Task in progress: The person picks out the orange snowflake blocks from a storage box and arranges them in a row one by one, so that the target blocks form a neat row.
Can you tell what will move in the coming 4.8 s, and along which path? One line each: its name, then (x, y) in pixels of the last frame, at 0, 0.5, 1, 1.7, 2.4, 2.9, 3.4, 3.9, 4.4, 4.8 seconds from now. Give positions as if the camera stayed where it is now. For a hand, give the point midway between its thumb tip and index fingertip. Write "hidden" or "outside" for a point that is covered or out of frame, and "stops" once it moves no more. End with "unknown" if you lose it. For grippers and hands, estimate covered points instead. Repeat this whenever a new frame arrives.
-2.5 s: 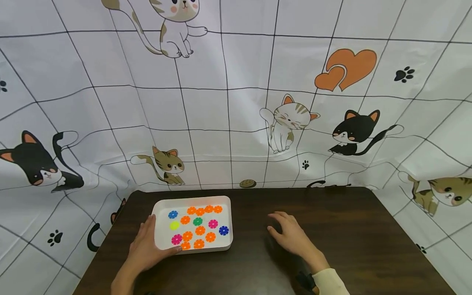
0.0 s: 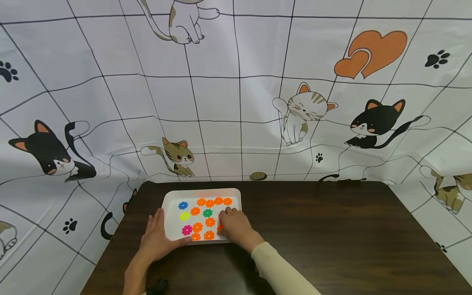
orange snowflake block: (220, 228) (220, 229) (220, 227) (233, 210) (260, 200) (258, 201) stops
right hand: (219, 227) (218, 228) (218, 224) (229, 209) (255, 198) (256, 199) (254, 200) (254, 200) (254, 199) (246, 195)

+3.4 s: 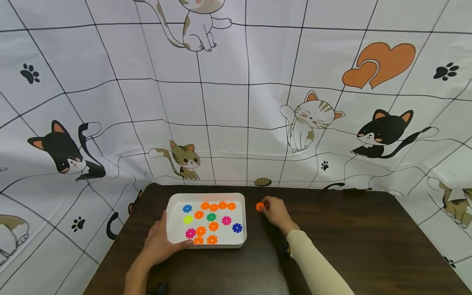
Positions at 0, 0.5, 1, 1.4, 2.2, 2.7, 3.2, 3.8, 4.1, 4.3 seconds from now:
right hand: (258, 206) (258, 206) (258, 204) (250, 201) (212, 232) (211, 238) stops

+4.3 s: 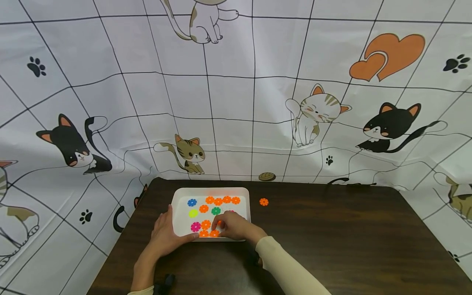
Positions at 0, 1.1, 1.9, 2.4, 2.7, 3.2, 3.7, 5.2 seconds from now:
orange snowflake block: (215, 234) (222, 224) (254, 202) (274, 198) (275, 199) (275, 202) (274, 201) hidden
right hand: (214, 232) (222, 219) (254, 199) (274, 195) (276, 198) (275, 200) (275, 200) (240, 199)

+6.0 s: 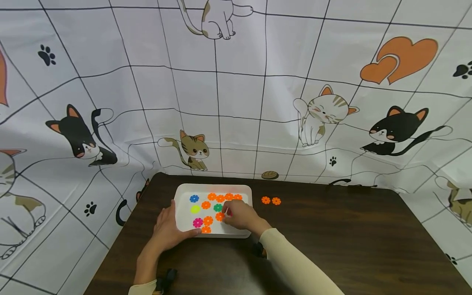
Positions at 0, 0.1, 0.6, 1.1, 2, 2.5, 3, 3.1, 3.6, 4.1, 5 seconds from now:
orange snowflake block: (220, 216) (220, 216) (220, 216) (221, 217) (230, 211) (244, 201) (269, 195) (274, 194) (288, 199) stops
right hand: (221, 217) (220, 217) (218, 217) (219, 218) (227, 211) (241, 203) (265, 195) (270, 194) (284, 199) stops

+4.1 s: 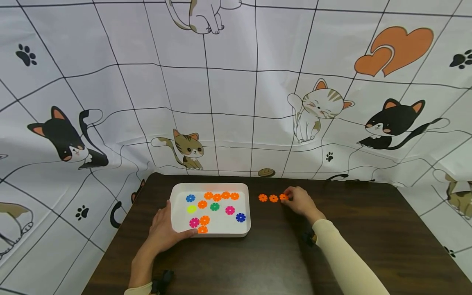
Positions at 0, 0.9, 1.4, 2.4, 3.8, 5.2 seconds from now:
right hand: (280, 197) (280, 197) (269, 194) (232, 207) (205, 220) (197, 221)

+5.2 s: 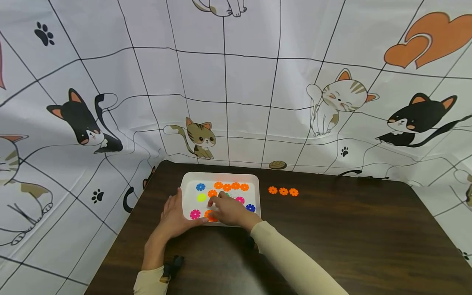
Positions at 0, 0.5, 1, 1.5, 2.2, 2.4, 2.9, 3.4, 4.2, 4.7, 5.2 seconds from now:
orange snowflake block: (209, 214) (209, 213) (212, 212) (224, 206) (245, 200) (252, 197) (270, 193) (290, 190) (302, 191) stops
right hand: (207, 210) (207, 213) (209, 212) (221, 207) (243, 202) (249, 199) (267, 194) (287, 191) (298, 191) stops

